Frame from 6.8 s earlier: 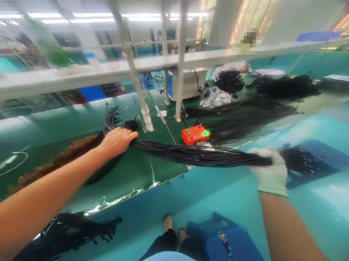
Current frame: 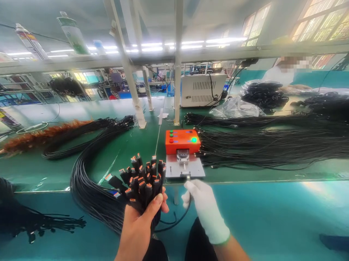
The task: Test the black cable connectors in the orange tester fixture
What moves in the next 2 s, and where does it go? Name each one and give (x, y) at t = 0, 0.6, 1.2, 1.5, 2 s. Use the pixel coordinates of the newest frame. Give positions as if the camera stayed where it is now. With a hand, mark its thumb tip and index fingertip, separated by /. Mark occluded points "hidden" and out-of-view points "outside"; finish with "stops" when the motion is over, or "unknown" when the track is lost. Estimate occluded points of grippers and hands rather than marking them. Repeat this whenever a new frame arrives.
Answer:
bundle of black cables: (106, 207) (108, 203) (106, 215) (105, 208) (112, 201)
single black cable: (183, 215) (182, 206) (176, 224) (172, 238) (176, 225)
single black cable: hidden hidden hidden (181, 211) (181, 203)
left hand: (163, 193)/(162, 189) (163, 195)/(164, 193) (175, 202)/(173, 195) (166, 193)/(167, 198) (169, 192)/(171, 199)
right hand: (188, 181)/(187, 192) (185, 176)/(183, 187) (186, 189)/(180, 187) (188, 184)/(186, 192) (185, 178)/(182, 183)

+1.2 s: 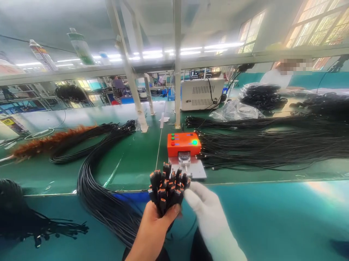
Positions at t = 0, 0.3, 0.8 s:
bundle of black cables: (115, 212) (114, 206) (120, 200)
single black cable: (180, 223) (176, 235) (179, 223)
single black cable: hidden (185, 212) (184, 204)
left hand: (178, 201)/(176, 195) (169, 192)/(171, 198) (172, 192)/(174, 199)
right hand: (188, 189)/(182, 187) (190, 185)/(188, 193) (188, 179)/(185, 185)

